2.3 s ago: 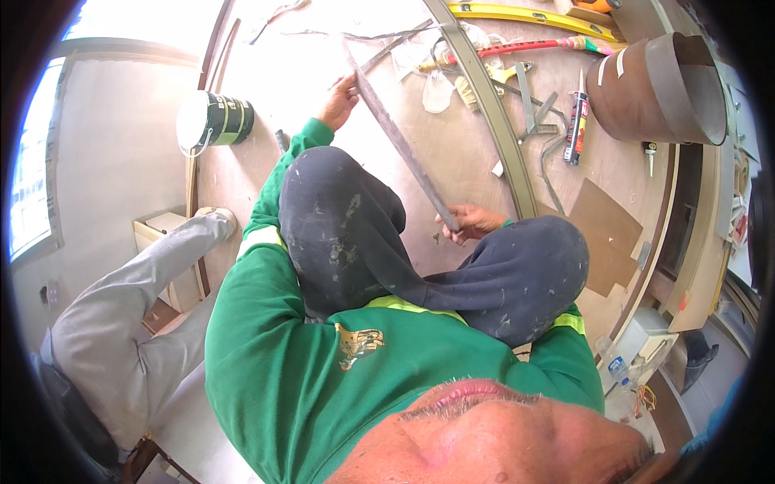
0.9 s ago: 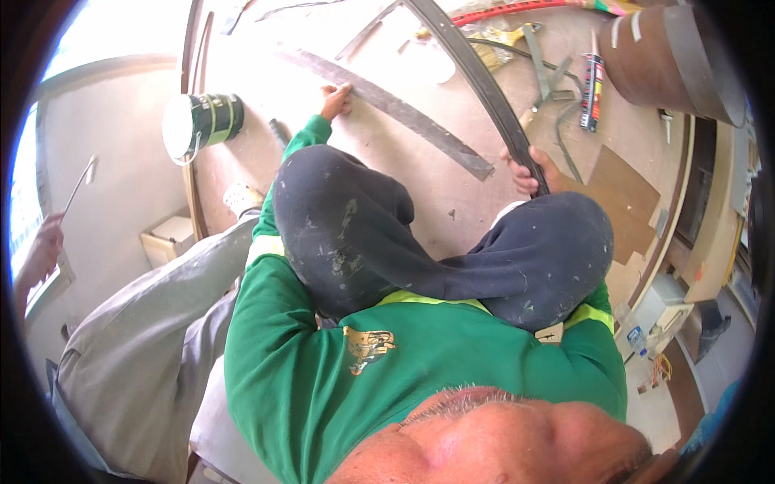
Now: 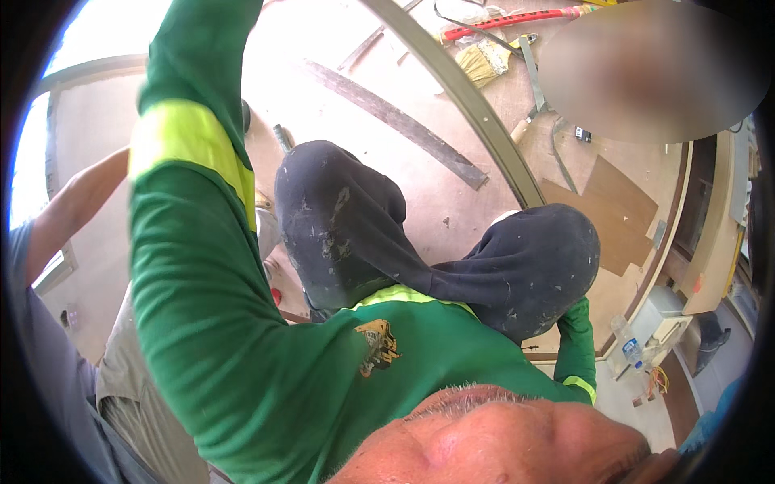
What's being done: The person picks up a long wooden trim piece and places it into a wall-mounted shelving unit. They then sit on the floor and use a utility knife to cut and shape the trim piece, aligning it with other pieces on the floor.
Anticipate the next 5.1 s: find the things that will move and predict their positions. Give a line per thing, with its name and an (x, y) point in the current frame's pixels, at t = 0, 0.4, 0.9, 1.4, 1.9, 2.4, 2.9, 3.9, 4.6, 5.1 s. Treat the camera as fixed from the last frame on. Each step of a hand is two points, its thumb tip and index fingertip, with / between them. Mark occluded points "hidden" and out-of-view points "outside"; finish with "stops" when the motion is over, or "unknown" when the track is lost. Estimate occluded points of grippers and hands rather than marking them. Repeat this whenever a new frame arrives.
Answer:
long olive metal straightedge rail: (446, 70) (401, 87) (425, 83) (557, 75) (405, 105) (387, 127) (374, 137) (382, 113) (394, 129) (392, 128)
thin grey offcut strip: (291, 37) (291, 37) (366, 95) hidden hidden hidden hidden hidden hidden hidden
right hand: (533, 209)/(540, 198) (513, 206)/(520, 190) (526, 222)/(537, 207) (537, 234)/(549, 219) (517, 221)/(528, 201) (494, 209)/(509, 182) (485, 209)/(496, 184) (517, 210)/(523, 178) (506, 213)/(513, 183) (503, 214)/(511, 183)

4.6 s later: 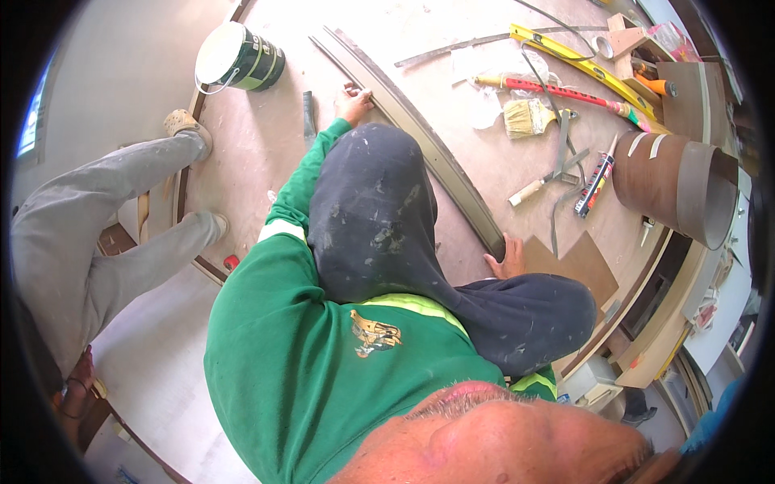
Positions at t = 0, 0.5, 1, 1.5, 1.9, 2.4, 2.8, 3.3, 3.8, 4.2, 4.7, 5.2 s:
long olive metal straightedge rail: (424, 143) (423, 142) (433, 167) (431, 175) (431, 169) (431, 170) (431, 165) (412, 133) (408, 131) (410, 131) (407, 123) (414, 128)
left hand: (368, 90)/(352, 83) (367, 88)/(350, 81) (355, 88)/(336, 66) (349, 84)/(334, 62) (348, 80)/(330, 62) (352, 81)/(336, 60) (358, 88)/(337, 63) (388, 100)/(347, 68) (391, 108)/(352, 73) (401, 115)/(370, 75) (324, 37)/(301, 27) (329, 31)/(310, 23)
right hand: (488, 257)/(505, 234) (486, 258)/(504, 234) (488, 254)/(505, 231) (478, 257)/(494, 238) (480, 254)/(497, 236) (480, 253)/(498, 234) (494, 254)/(506, 233) (440, 193)/(452, 171) (415, 146)/(427, 123) stops

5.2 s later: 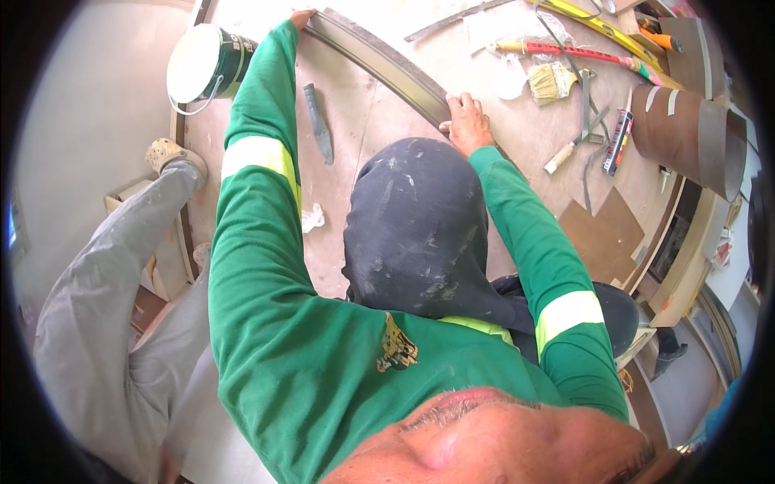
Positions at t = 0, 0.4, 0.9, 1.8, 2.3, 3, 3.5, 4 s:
long olive metal straightedge rail: (430, 104) (438, 103) (450, 106) (428, 108) (436, 128) (441, 128) stops
left hand: (309, 13)/(285, 10) (313, 16)/(291, 14) (313, 22)/(295, 20) outside/(290, 5) (309, 26)/(278, 12) (316, 20)/(279, 14) (320, 23)/(288, 13) (324, 29)/(286, 25)
right hand: (444, 122)/(450, 103) (450, 122)/(453, 97) (457, 114)/(459, 95) (431, 138)/(442, 114) (435, 137)/(439, 114) (506, 205)/(521, 179) (517, 190)/(533, 178) (517, 189)/(535, 172)

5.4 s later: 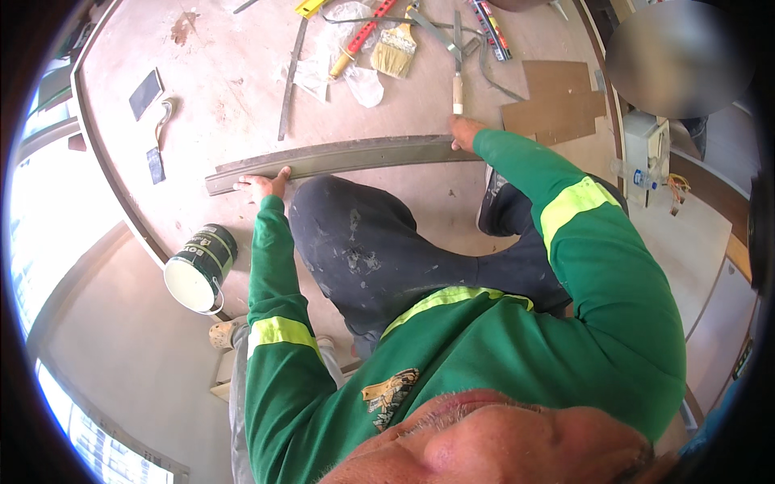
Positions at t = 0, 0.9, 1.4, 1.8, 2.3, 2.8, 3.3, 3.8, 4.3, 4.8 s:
long olive metal straightedge rail: (357, 157) (372, 159) (376, 159) (370, 140) (319, 154) (351, 155) stops
grey-handled utility knife: (301, 240) (301, 240) (301, 240) (301, 240) (301, 240) (296, 228) hidden hidden hidden (282, 156)
thin curved black strip: (381, 18) (385, 20) (398, 18) (373, 33) stops
metal try square: (436, 34) (444, 14) (448, 3) (461, 37) stops
sealant cartridge tube: (492, 29) (492, 29) (492, 29) (529, 45) (492, 29) (486, 29) stops
left hand: (289, 169)/(238, 180) (293, 175)/(239, 185) (288, 172)/(234, 179) (306, 135)/(254, 136) (296, 159)/(262, 165) (288, 214)/(279, 223) (339, 206)/(328, 192) (263, 182)/(236, 194) (265, 178)/(239, 184) (269, 173)/(240, 181)
right hand: (456, 139)/(455, 127) (438, 31)/(449, 19) (436, 28)/(446, 23) (512, 76)/(512, 80) (501, 63)/(502, 65) (456, 73)/(434, 50) (341, 200)/(320, 192) (327, 97)/(328, 86) (379, 59)/(385, 49) (280, 128)/(279, 116)

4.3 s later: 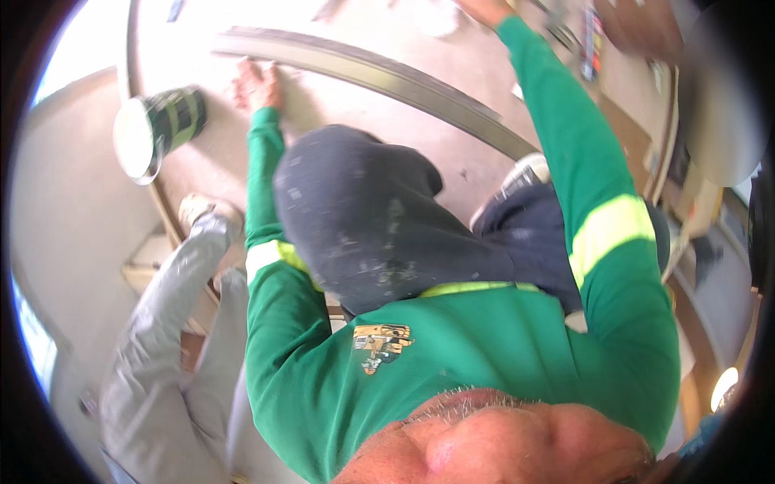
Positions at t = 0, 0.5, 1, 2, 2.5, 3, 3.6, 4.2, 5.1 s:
long olive metal straightedge rail: (394, 82) (394, 82) (394, 82) (366, 71) (367, 70) (371, 69) (348, 71) (371, 86) (427, 129)
grey-handled utility knife: hidden (324, 21) (283, 17) (278, 22) (280, 22) (281, 21) (324, 22) hidden hidden
right hand: outside (318, 16)/(324, 6) (290, 18)/(290, 8) (288, 22)/(289, 13) (289, 22)/(289, 12) (291, 22)/(292, 14) (320, 46)/(333, 43) unknown

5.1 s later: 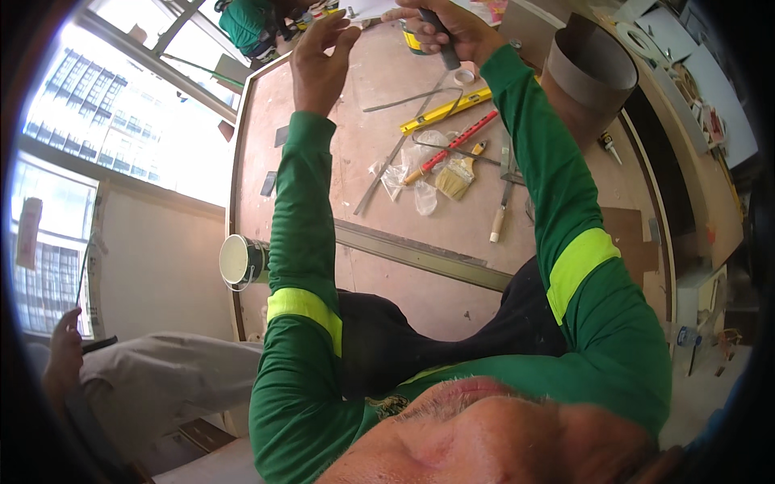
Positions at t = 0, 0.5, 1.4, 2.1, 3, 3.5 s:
grey-handled utility knife: (441, 40) (422, 50) (424, 20) (398, 17) (390, 41) outside
left hand: (355, 31)/(341, 14) (362, 32)/(341, 8) (346, 48)/(337, 35) (356, 34)/(330, 11) (356, 42)/(333, 22) (327, 49)/(318, 32)
right hand: (408, 0)/(392, 20) (358, 25)/(389, 44) outside/(378, 11) (370, 7)/(361, 27) (356, 22)/(356, 36) outside

